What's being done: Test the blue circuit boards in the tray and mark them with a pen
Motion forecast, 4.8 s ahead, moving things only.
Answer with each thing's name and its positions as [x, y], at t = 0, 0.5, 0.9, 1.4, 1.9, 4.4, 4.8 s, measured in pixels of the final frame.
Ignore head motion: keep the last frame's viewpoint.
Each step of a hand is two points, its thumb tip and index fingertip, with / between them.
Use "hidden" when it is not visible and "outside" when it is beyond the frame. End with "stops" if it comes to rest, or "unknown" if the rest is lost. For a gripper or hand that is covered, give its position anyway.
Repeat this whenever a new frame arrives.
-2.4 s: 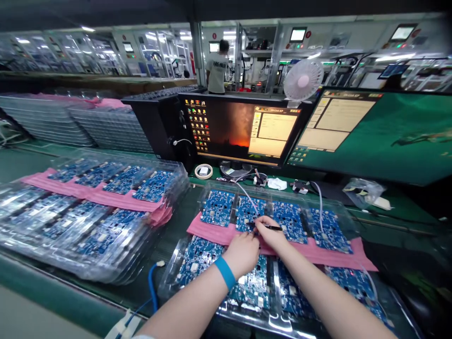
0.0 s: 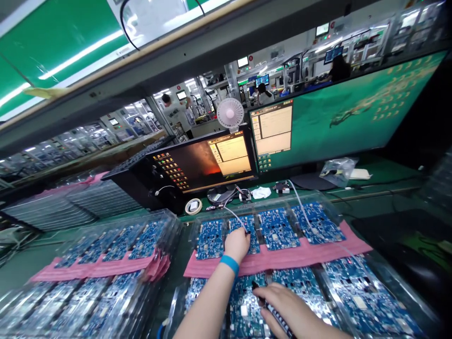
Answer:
black marker pen: [275, 315] [284, 322] [294, 307] [294, 307] [293, 304] [448, 275] outside
white test cable: [236, 216] [234, 215] [228, 229] [236, 238] [237, 236] [238, 246] [238, 246]
left hand: [248, 235]/[246, 236] [247, 232]/[244, 234] [246, 270]/[244, 278] [255, 295]/[255, 301] [258, 296]/[258, 301] outside outside
right hand: [269, 315]/[253, 297] [267, 311]/[253, 295] [272, 291]/[263, 277] [275, 290]/[266, 278] [273, 287]/[265, 275] [433, 267]/[420, 243] [449, 273]/[433, 244]

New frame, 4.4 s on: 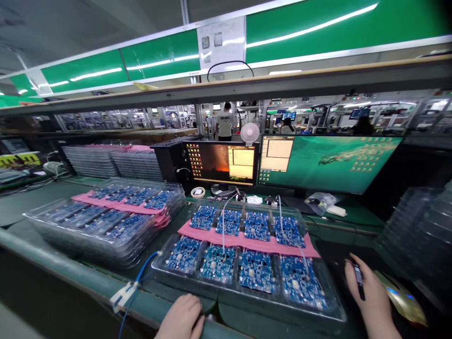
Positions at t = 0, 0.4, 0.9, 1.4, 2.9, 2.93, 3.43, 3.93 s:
black marker pen: [358, 278] [364, 278] [399, 316] [291, 323] [313, 289] [306, 285] [228, 265] [227, 265]
left hand: [201, 316]/[202, 318] [203, 314]/[204, 314] [210, 311]/[212, 310] [262, 315]/[260, 312] [214, 277]/[218, 272] [211, 276]/[214, 270] [199, 278]/[203, 274] [199, 277]/[203, 274]
right hand: [349, 269]/[350, 256] [354, 270]/[355, 255] [383, 282]/[380, 271] [266, 307]/[263, 308] [301, 273]/[301, 277] [294, 271]/[294, 276] [220, 262]/[218, 266] [220, 263]/[218, 267]

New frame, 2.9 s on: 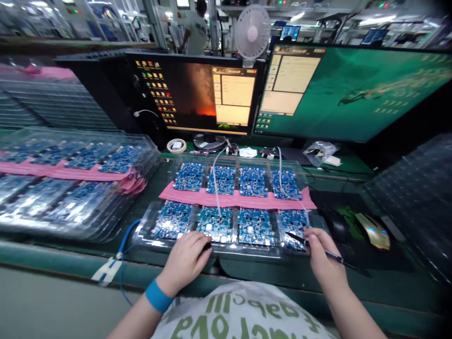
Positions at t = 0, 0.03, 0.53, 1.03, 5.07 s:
black marker pen: [318, 249] [311, 247] [223, 235] [222, 234] [243, 223]
left hand: [209, 250]/[212, 242] [204, 249]/[208, 241] [190, 254]/[194, 247] [190, 253]/[194, 247] [232, 229]/[235, 224]
right hand: [307, 236]/[302, 235] [299, 235]/[296, 236] [214, 234]/[211, 237] [213, 234]/[211, 238] [294, 245]/[289, 241]

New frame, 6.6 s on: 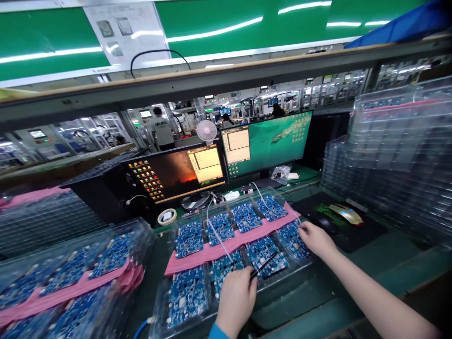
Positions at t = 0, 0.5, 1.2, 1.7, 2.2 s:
black marker pen: [263, 266] [263, 265] [259, 258] [242, 293] [241, 288]
white test cable: [273, 211] [278, 203] [290, 193] stops
left hand: [252, 280]/[255, 272] [253, 279]/[255, 271] [248, 278]/[249, 268] [232, 272]/[231, 269] [236, 265]/[234, 273]
right hand: [300, 228]/[300, 230] [308, 209]/[306, 215] [287, 224]/[281, 214] [246, 309]/[246, 310] [245, 297]/[241, 300]

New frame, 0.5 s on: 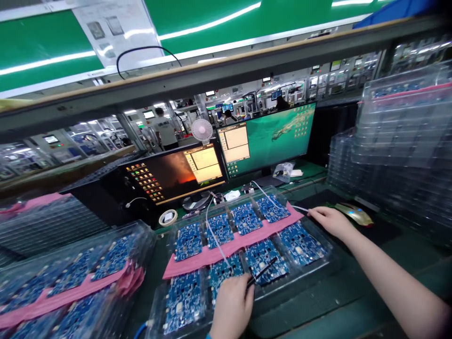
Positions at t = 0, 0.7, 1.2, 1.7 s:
black marker pen: [261, 271] [256, 264] [238, 301] [238, 295]
white test cable: [278, 204] [291, 193] stops
left hand: [249, 287]/[253, 277] [244, 285]/[245, 274] [228, 279]/[227, 275] [233, 270]/[231, 277]
right hand: [311, 210]/[309, 216] [287, 228]/[282, 216] [241, 319]/[242, 319] [241, 304]/[238, 307]

